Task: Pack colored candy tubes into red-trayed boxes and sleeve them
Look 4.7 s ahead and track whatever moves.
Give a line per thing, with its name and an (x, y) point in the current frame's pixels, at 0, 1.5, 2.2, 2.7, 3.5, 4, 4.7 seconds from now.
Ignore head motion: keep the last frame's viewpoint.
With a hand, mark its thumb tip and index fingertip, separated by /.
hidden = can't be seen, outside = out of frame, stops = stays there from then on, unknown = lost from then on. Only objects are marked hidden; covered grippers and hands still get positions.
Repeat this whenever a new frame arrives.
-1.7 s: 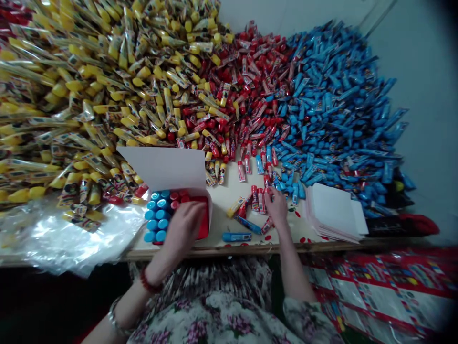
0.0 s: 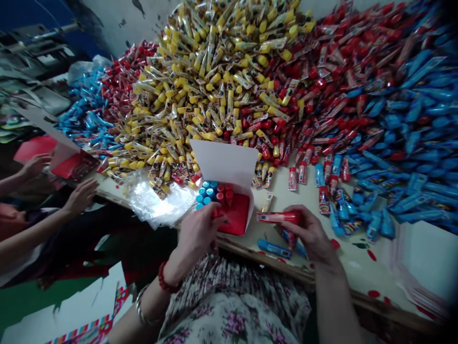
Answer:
red candy tube: (279, 218) (231, 206) (231, 206) (227, 203) stops
left hand: (224, 216)/(222, 210) (212, 207)/(215, 206) (215, 204)/(218, 202) (214, 206)/(219, 207) (217, 206)/(219, 204) (216, 203)/(218, 203) (218, 200)/(219, 199)
right hand: (285, 222)/(286, 212) (233, 211)/(230, 204) (234, 212)/(230, 195) (238, 219)/(236, 208) (236, 224)/(233, 216) (235, 217)/(232, 211) (229, 220)/(225, 210)

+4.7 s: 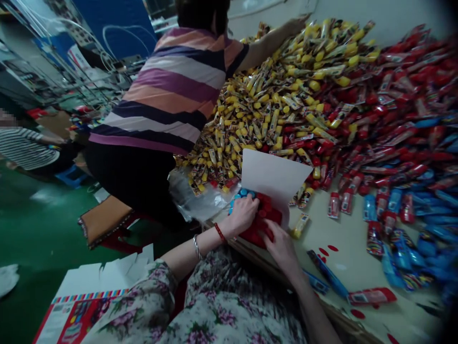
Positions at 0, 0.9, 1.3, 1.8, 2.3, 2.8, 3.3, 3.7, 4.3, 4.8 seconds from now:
red candy tube: (348, 201) (348, 201) (348, 201) (348, 201) (348, 201) (348, 201) (348, 201) (348, 201) (349, 206) (317, 220)
left hand: (255, 209)/(255, 207) (254, 216)/(258, 219) (258, 208)/(251, 206) (251, 218)/(248, 219) (248, 224)/(251, 225) (241, 226)/(248, 228) (247, 225)/(252, 226) (253, 226)/(262, 211) (293, 244)/(300, 231) (322, 295)/(337, 287)
right hand: (263, 230)/(259, 220) (263, 234)/(261, 232) (276, 230)/(273, 219) (276, 226)/(275, 219) (266, 228)/(266, 222) (265, 229)/(261, 221) (265, 228)/(258, 220) (276, 232)/(273, 220) (353, 219)/(356, 216) (323, 204)/(332, 193)

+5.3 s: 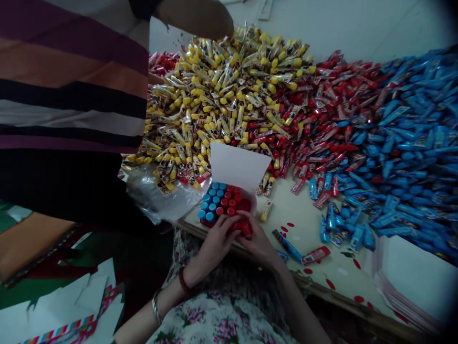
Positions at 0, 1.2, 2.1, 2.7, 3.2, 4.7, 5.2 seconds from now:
red candy tube: (242, 226) (244, 221) (245, 225) (234, 223) (229, 220) stops
left hand: (237, 230)/(240, 218) (214, 226)/(216, 227) (217, 223)/(220, 225) (218, 220)/(221, 224) (215, 223)/(221, 225) stops
right hand: (238, 234)/(240, 213) (248, 225)/(250, 217) (246, 227)/(247, 221) (230, 220)/(234, 220) (231, 224)/(235, 217) (232, 228)/(233, 220) (232, 226)/(231, 221)

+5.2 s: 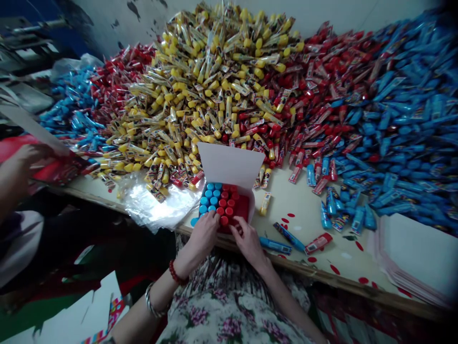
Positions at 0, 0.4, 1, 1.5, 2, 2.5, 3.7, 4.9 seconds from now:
red candy tube: (225, 221) (224, 223) (231, 224) (234, 224) (233, 223) (231, 223) (230, 222) (223, 219)
red candy tube: hidden (212, 228) hidden hidden hidden hidden hidden (215, 219)
left hand: (212, 226)/(219, 226) (210, 233)/(215, 229) (211, 224)/(214, 225) (207, 222)/(215, 215) (208, 222)/(216, 210) (210, 217)/(214, 216) (212, 232)/(220, 230) (204, 215)/(199, 196)
right hand: (231, 226)/(230, 220) (225, 227)/(222, 216) (233, 227)/(230, 219) (234, 226)/(230, 219) (232, 225)/(229, 218) (232, 224)/(227, 218) (229, 222)/(226, 217) (240, 216)/(244, 198)

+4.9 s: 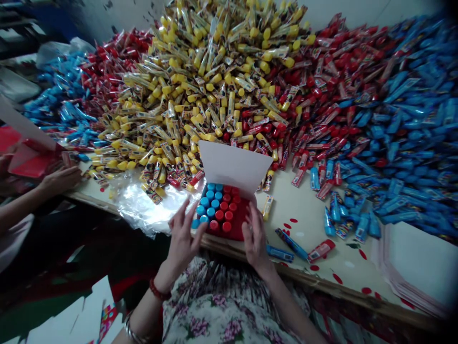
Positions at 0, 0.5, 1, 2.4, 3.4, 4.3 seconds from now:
red candy tube: (321, 250) (321, 250) (327, 248) (333, 241) stops
blue candy tube: (280, 254) (280, 254) (280, 239) hidden hidden hidden
blue candy tube: (292, 245) (292, 245) (289, 233) hidden hidden hidden
yellow candy tube: (268, 207) (268, 207) (268, 207) hidden (275, 203) (278, 234)
yellow candy tube: hidden hidden hidden hidden (298, 207) (294, 219)
left hand: (203, 221)/(198, 201) (196, 202)/(198, 188) (234, 246)/(246, 233) unknown
right hand: (242, 222)/(247, 203) (228, 203)/(230, 186) (282, 241)/(281, 227) (270, 185)/(262, 176) (293, 218)/(298, 206) (288, 197)/(289, 194)

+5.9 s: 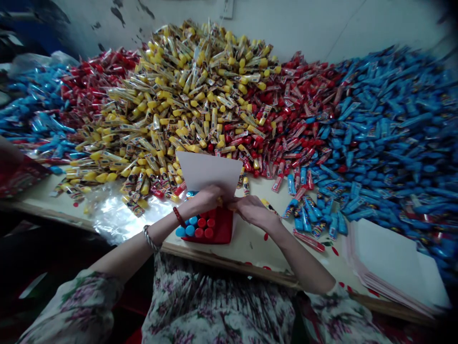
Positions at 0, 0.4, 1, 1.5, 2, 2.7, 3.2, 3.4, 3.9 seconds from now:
yellow candy tube: hidden hidden (248, 224) (254, 217) (245, 218) (236, 214) (230, 212) stops
left hand: (220, 201)/(228, 201) (218, 201)/(225, 204) (219, 202)/(230, 203) (218, 203)/(226, 203) (230, 199)/(232, 197) (219, 210)/(226, 206) (219, 214)/(225, 218) (218, 213)/(224, 218) (219, 213)/(224, 214)
right hand: (239, 207)/(230, 210) (233, 203)/(232, 207) (245, 208)/(244, 211) (253, 218)/(255, 215) (244, 219)/(244, 215) (235, 215)/(227, 212) (236, 215)/(229, 204) (255, 215)/(250, 210) (264, 202)/(264, 193)

